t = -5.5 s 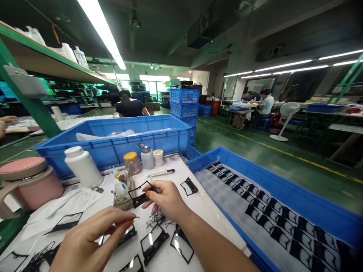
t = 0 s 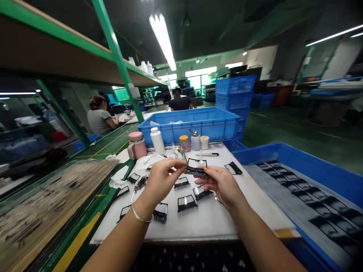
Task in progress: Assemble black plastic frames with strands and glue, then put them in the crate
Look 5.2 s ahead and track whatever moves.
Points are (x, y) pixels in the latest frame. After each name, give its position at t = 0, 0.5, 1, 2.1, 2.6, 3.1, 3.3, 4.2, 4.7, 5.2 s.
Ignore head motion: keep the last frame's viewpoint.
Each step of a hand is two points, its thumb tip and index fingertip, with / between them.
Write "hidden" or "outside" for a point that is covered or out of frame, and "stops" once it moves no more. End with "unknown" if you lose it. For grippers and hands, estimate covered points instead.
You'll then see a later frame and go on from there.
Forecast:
black plastic frame with clear window: (196, 168) (177, 158) (179, 164) (180, 166) (180, 167) (180, 167) (180, 166) (177, 166) (181, 165) (179, 168)
thin black strand: (188, 167) (177, 160) hidden hidden hidden hidden hidden hidden hidden hidden
left hand: (186, 168)/(189, 167) (177, 161)/(179, 161) (179, 166)/(181, 166) (178, 167)/(181, 168) (179, 167)/(181, 168) (179, 167)/(181, 168) (179, 165)/(180, 165) (176, 166)/(172, 155) (155, 155)/(149, 147) (139, 175)/(142, 176)
right hand: (203, 168)/(196, 169) (181, 158)/(177, 161) (182, 163)/(176, 166) (181, 165)/(177, 168) (182, 164)/(177, 167) (180, 167)/(176, 168) (181, 165)/(176, 168) (181, 167)/(178, 167) (184, 168)/(182, 165) (181, 170)/(181, 168)

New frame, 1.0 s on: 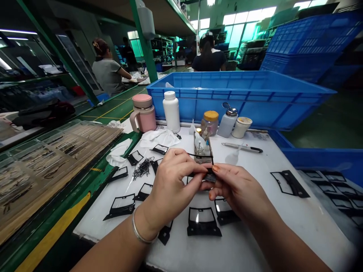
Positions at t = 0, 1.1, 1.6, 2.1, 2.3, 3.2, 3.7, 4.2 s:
left hand: (203, 170)/(209, 173) (201, 171)/(207, 174) (203, 172)/(206, 173) (201, 170)/(205, 173) (203, 169)/(206, 169) (197, 167)/(194, 147) (161, 145)/(151, 126) (139, 160)/(144, 160)
right hand: (210, 167)/(198, 167) (208, 169)/(198, 171) (209, 168)/(198, 169) (205, 172)/(195, 170) (207, 170)/(196, 170) (207, 172)/(199, 168) (210, 172)/(207, 165) (206, 177)/(203, 168)

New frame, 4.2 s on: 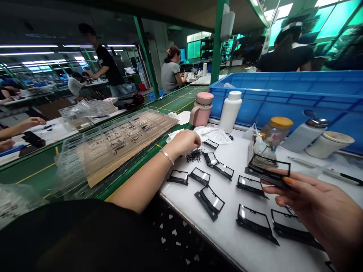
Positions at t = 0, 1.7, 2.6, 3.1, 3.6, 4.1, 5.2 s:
black plastic frame with clear window: (268, 171) (274, 164) (279, 168) (276, 169) (279, 171) (282, 175) (285, 175)
left hand: (196, 146)/(199, 148) (269, 152)/(274, 155) (263, 165)/(268, 169) (260, 167)/(267, 172) (257, 167)/(266, 173) (261, 169)/(271, 175) (274, 168)/(267, 167)
right hand: (277, 178)/(270, 170) (272, 162)/(269, 163) (287, 169)/(272, 170) (283, 171)/(274, 170) (279, 172)/(270, 171) (274, 175)/(272, 179) (276, 177)/(273, 177)

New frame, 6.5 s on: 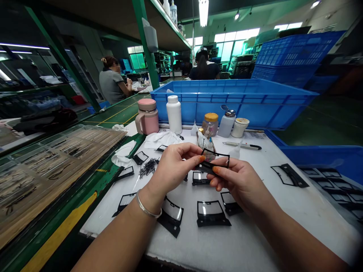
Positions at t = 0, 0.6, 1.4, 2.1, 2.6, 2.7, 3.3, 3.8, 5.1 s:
black plastic frame with clear window: (215, 161) (215, 161) (214, 161) (215, 162) (215, 163) (235, 161) (264, 168) stops
black plastic frame with clear window: (289, 175) (289, 175) (289, 175) (289, 175) (289, 175) (289, 175) (289, 175) (297, 179) (318, 137)
left hand: (207, 157)/(205, 156) (207, 157)/(205, 155) (208, 157)/(206, 157) (209, 158)/(207, 157) (208, 157)/(206, 154) (208, 155)/(207, 149) (206, 156)/(203, 148) (209, 159)/(208, 153) (262, 193)/(258, 195)
right hand: (211, 167)/(210, 165) (211, 167)/(210, 167) (212, 166)/(208, 164) (213, 166)/(211, 166) (224, 157)/(222, 166) (243, 157)/(241, 166) (277, 161)/(273, 157) (283, 169)/(287, 161) (299, 131)/(301, 135)

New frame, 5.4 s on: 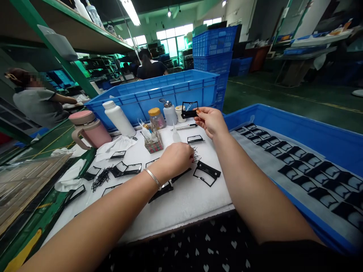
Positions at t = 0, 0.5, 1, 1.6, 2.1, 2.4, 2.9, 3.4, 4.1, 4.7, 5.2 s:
black plastic frame with clear window: (190, 110) (183, 114) (150, 130) (97, 156) (86, 161) (91, 160) (91, 161) (89, 162) (80, 165) (81, 165) (77, 166)
thin black strand: hidden hidden (152, 149) (138, 156) (139, 156) (140, 155) hidden hidden hidden hidden hidden
left hand: (189, 157)/(190, 161) (186, 157)/(190, 160) (151, 152)/(155, 148) (137, 160)/(136, 160) (137, 158)/(138, 158) (136, 157)/(137, 158) (136, 157)/(137, 159) (137, 156)/(137, 159) (134, 155)/(132, 154) (135, 155)/(129, 144) (135, 156)/(129, 145)
right hand: (196, 111)/(195, 110) (193, 113)/(192, 112) (173, 125)/(172, 124) (141, 154)/(140, 154) (142, 155)/(137, 152) (141, 155)/(135, 152) (143, 155)/(137, 153) (139, 156)/(137, 154) (137, 158)/(136, 156) (141, 155)/(136, 154) (141, 157)/(136, 156)

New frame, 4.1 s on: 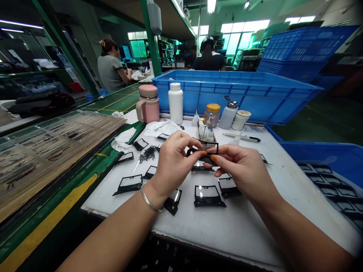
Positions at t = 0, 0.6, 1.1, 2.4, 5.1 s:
black plastic frame with clear window: (205, 153) (203, 151) (202, 151) (214, 145) (215, 145)
left hand: (203, 150)/(203, 149) (201, 150)/(200, 136) (202, 151)/(200, 137) (159, 141)/(155, 140) (199, 149)/(202, 148)
right hand: (209, 156)/(205, 152) (212, 154)/(203, 149) (211, 155)/(203, 151) (220, 149)/(218, 145) (218, 148)/(216, 147)

